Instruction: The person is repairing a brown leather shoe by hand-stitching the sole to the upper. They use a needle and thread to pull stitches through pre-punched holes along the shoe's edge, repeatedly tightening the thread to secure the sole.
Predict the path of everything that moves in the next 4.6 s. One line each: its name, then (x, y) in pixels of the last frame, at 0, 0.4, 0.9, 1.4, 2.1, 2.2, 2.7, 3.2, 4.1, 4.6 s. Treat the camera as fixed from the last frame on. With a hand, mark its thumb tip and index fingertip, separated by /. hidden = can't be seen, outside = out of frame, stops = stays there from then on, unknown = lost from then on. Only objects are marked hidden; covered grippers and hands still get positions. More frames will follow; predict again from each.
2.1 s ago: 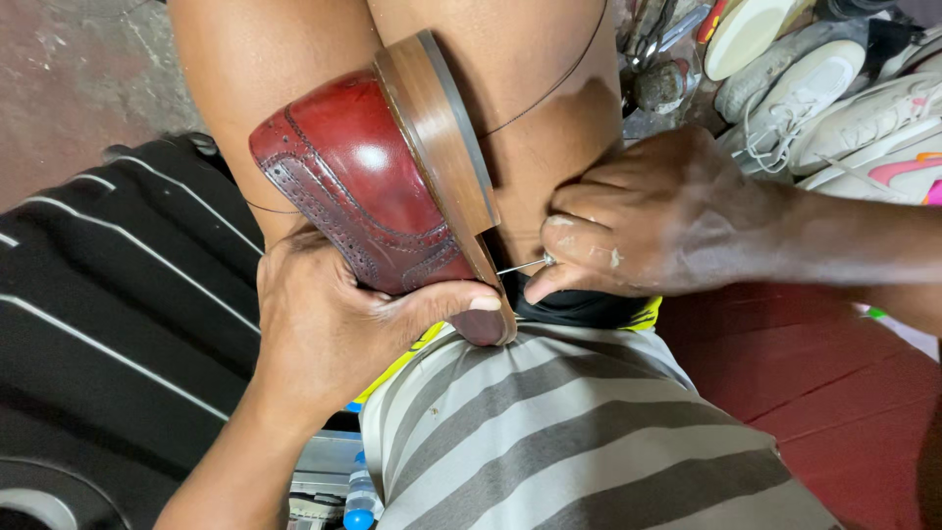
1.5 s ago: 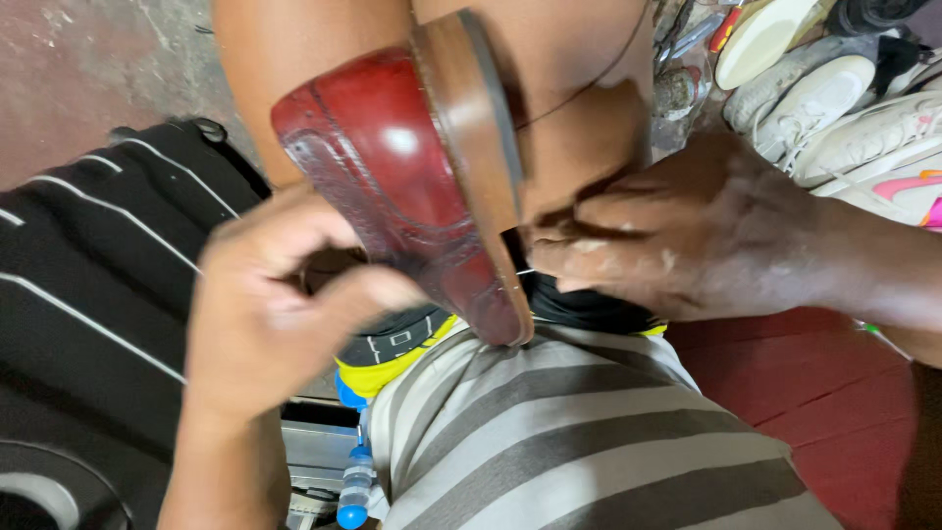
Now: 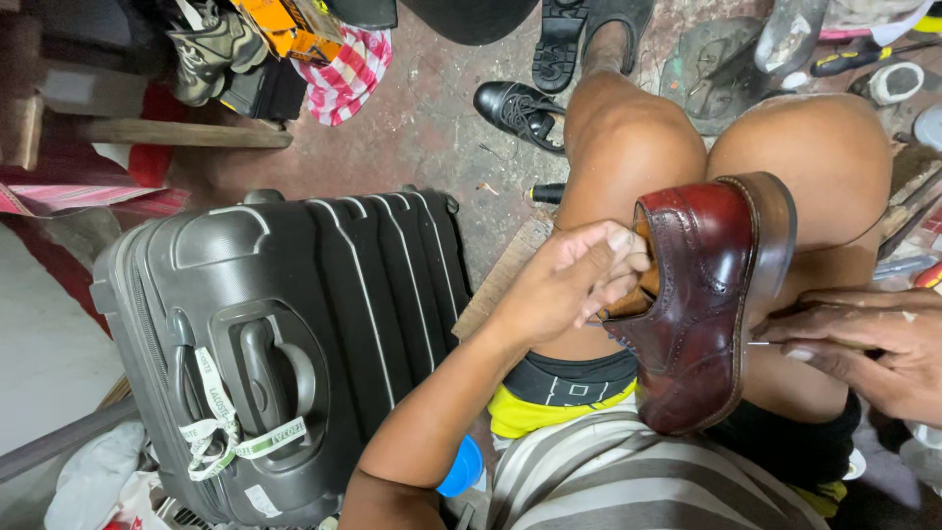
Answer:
reddish-brown leather brogue shoe: (706, 294) (701, 294) (681, 301) (653, 304) (633, 270) (636, 273) (640, 267) (642, 268) (691, 246) (703, 259)
wooden-handled stitching awl: (771, 343) (765, 345) (740, 353) (714, 360) (708, 353) (709, 354) (707, 351) (742, 348) (731, 402) (760, 390)
dark stitching thread: hidden (832, 247) (813, 241) (802, 242) (788, 242) (790, 243) (779, 237) (784, 241) (784, 236) (750, 365)
left hand: (620, 245)/(639, 271) (645, 300)/(637, 298) (658, 337)/(676, 317) (626, 331)/(658, 317) (638, 335)/(648, 313) (644, 333)/(655, 309) (638, 328)/(658, 307) (645, 326)/(658, 305) (740, 368)/(757, 353) (681, 349)/(684, 328)
right hand: (798, 350)/(768, 331) (789, 352)/(761, 340) (763, 364)/(735, 343) (746, 381)/(713, 354) (735, 372)/(720, 346) (738, 367)/(728, 347) (730, 365)/(738, 337) (720, 369)/(803, 339) (734, 429)/(775, 377) (737, 398)/(742, 402)

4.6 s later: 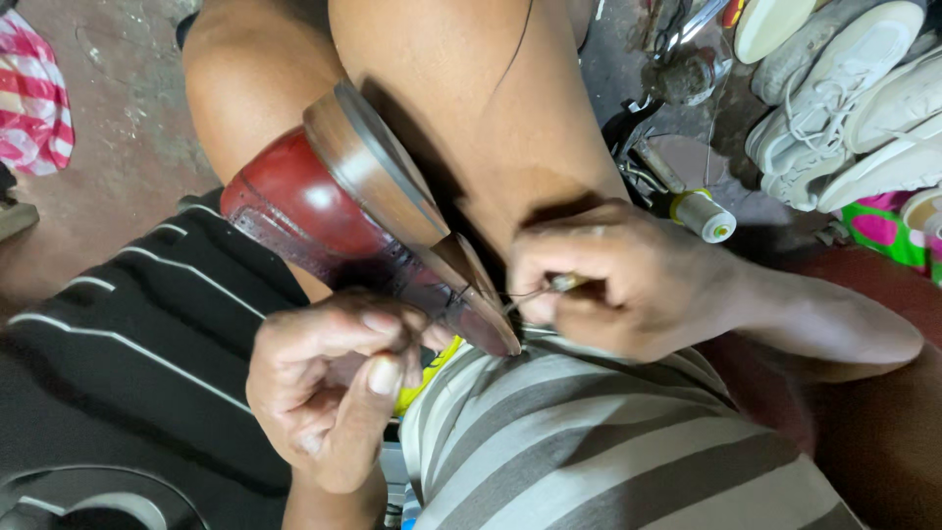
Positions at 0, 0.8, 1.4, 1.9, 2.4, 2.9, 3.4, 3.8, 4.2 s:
reddish-brown leather brogue shoe: (356, 224) (368, 210) (375, 200) (385, 215) (382, 210) (373, 221) (369, 216) (372, 217) (369, 237)
wooden-handled stitching awl: (556, 284) (684, 96) (576, 258) (542, 257) (541, 253) (607, 250) (620, 198) (569, 160) (548, 208)
dark stitching thread: (493, 302) (547, 163) (527, 145) (546, 148) (544, 139) (525, 153) (532, 237) (499, 258) (583, 138)
left hand: (391, 351)/(381, 323) (546, 340)/(478, 207) (464, 326)/(424, 274) (256, 300)/(209, 355) (340, 273)/(332, 275) (370, 283)/(347, 290) (348, 281)/(348, 268) (400, 281)/(393, 252) (405, 293)/(402, 264)
right hand: (538, 307)/(544, 308) (652, 76)/(653, 39) (589, 267)/(558, 211) (482, 322)/(490, 214) (486, 312)/(483, 212) (563, 312)/(536, 167) (575, 216)/(589, 219) (550, 193)/(561, 227) (500, 214)/(534, 237)

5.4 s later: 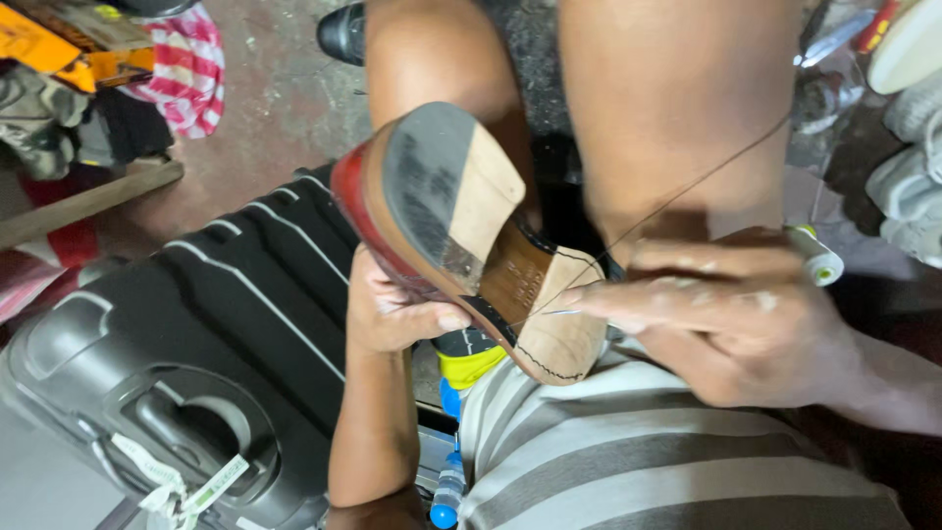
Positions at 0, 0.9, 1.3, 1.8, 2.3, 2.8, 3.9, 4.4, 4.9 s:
reddish-brown leather brogue shoe: (465, 238) (467, 215) (484, 193) (491, 180) (482, 176) (480, 196) (530, 193) (535, 191) (512, 205)
wooden-handled stitching awl: (574, 311) (546, 292) (566, 270) (571, 240) (570, 237) (590, 238) (636, 189) (623, 205) (613, 222)
dark stitching thread: (677, 194) (654, 162) (654, 162) (654, 162) (654, 162) (389, 206) (405, 186) (667, 118) (644, 126)
left hand: (459, 318)/(455, 255) (503, 328)/(494, 272) (547, 310)/(514, 239) (552, 285)/(524, 238) (540, 272)/(516, 231) (320, 200)/(325, 201) (488, 225)/(493, 211) (497, 234)/(478, 239) (494, 252)/(496, 237)
right hand: (628, 309)/(610, 299) (610, 315)/(558, 282) (645, 293)/(577, 257) (609, 268)/(582, 233) (610, 255)/(577, 231) (614, 239)/(585, 224) (650, 193)/(621, 181) (638, 209)/(617, 188) (642, 224)/(607, 200)

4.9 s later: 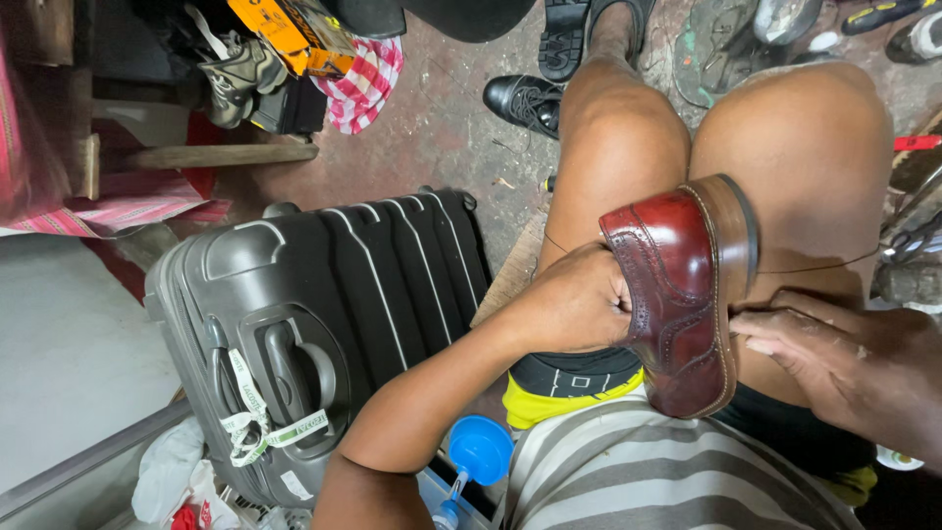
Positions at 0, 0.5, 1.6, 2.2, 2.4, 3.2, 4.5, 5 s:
reddish-brown leather brogue shoe: (683, 289) (667, 276) (648, 269) (694, 245) (698, 252) (704, 261) (640, 271) (641, 264)
wooden-handled stitching awl: (739, 336) (717, 342) (827, 316) (786, 364) (843, 361) (843, 382) (834, 355) (753, 342)
dark stitching thread: (812, 268) (788, 285) (745, 321) (771, 278) (787, 274) (584, 268) (738, 314) (516, 233)
left hand: (649, 321)/(657, 309) (638, 323)/(669, 299) (608, 297)/(602, 294) (761, 348)/(788, 328) (717, 330)/(728, 319) (785, 424)/(841, 296) (580, 293)/(575, 265) (450, 175)/(410, 217)
right hand: (768, 348)/(740, 315) (756, 365)/(737, 328) (802, 337)/(873, 330) (769, 387)/(827, 359) (776, 372)/(772, 313) (771, 381)/(784, 357) (789, 376)/(813, 301) (676, 351)/(724, 291)

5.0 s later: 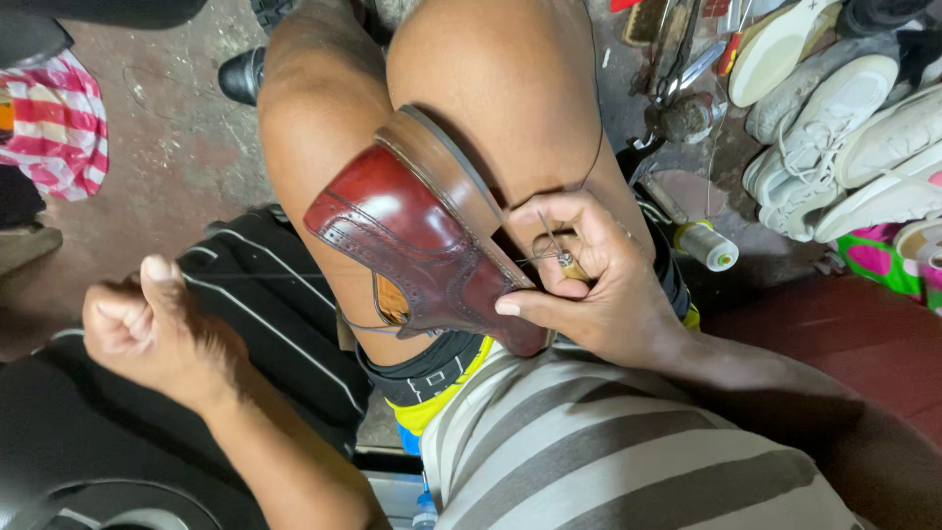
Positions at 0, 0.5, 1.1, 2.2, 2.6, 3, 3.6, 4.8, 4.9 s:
reddish-brown leather brogue shoe: (427, 238) (429, 239) (431, 243) (441, 252) (433, 236) (433, 236) (407, 247) (414, 301) (411, 299)
wooden-handled stitching awl: (567, 262) (591, 274) (586, 257) (624, 145) (668, 210) (732, 186) (675, 203) (413, 403) (412, 398)
dark stitching thread: (280, 275) (601, 160) (574, 253) (569, 224) (556, 237) (592, 213) (597, 225) (532, 266) (532, 266)
left hand: (156, 252)/(147, 323) (414, 298)/(406, 295) (407, 291)/(375, 333) (432, 309)/(450, 283) (235, 301)/(237, 301) (178, 322)/(181, 334) (479, 311)/(464, 296) (372, 334)/(353, 213) (371, 335)/(354, 214)
right hand: (506, 308)/(518, 224) (563, 335)/(553, 200) (587, 273)/(594, 257) (589, 182)/(601, 218) (672, 156)/(650, 202) (752, 121)/(707, 153) (684, 216)/(669, 191) (492, 398)/(424, 400) (493, 399)/(427, 392)

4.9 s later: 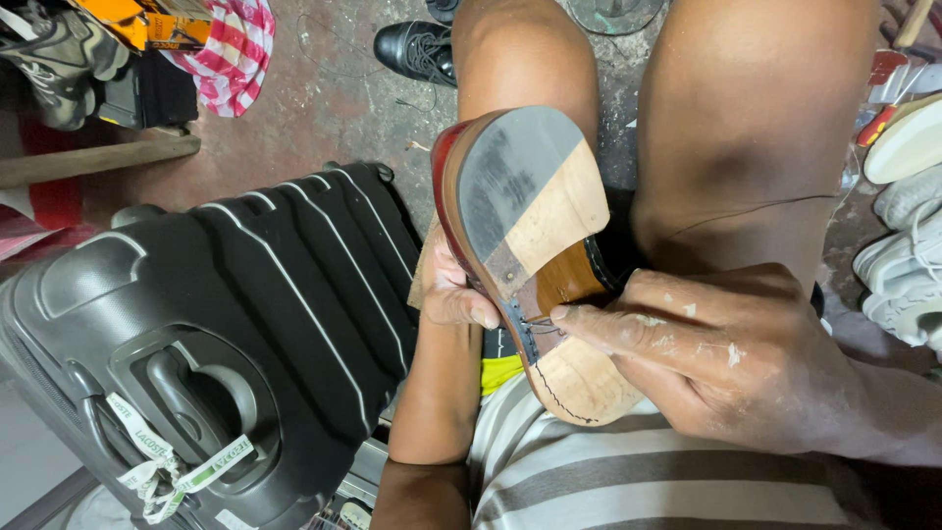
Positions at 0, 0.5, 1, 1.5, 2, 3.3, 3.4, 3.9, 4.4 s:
reddish-brown leather brogue shoe: (530, 256) (529, 250) (525, 265) (528, 263) (542, 218) (617, 219) (647, 208) (646, 211) (662, 215)
wooden-handled stitching awl: (545, 318) (559, 322) (528, 327) (527, 318) (600, 283) hidden hidden (692, 242) (710, 246)
dark stitching thread: (745, 209) (745, 209) (745, 209) (745, 209) (745, 209) (745, 209) (745, 209) (498, 261) (505, 272)
left hand: (504, 266)/(519, 163) (503, 252)/(520, 161) (493, 260)/(510, 185) (505, 254)/(523, 191) (549, 307)/(549, 258) (607, 296)/(570, 248) (609, 300)/(567, 254) (517, 236)/(523, 246) (516, 250)/(506, 245)
right hand: (612, 346)/(572, 310) (634, 347)/(590, 307) (604, 347)/(553, 311) (598, 353)/(549, 308) (665, 316)/(621, 277) (697, 278)/(661, 251) (701, 269)/(671, 238) (711, 243)/(690, 222) (726, 247)/(713, 225)

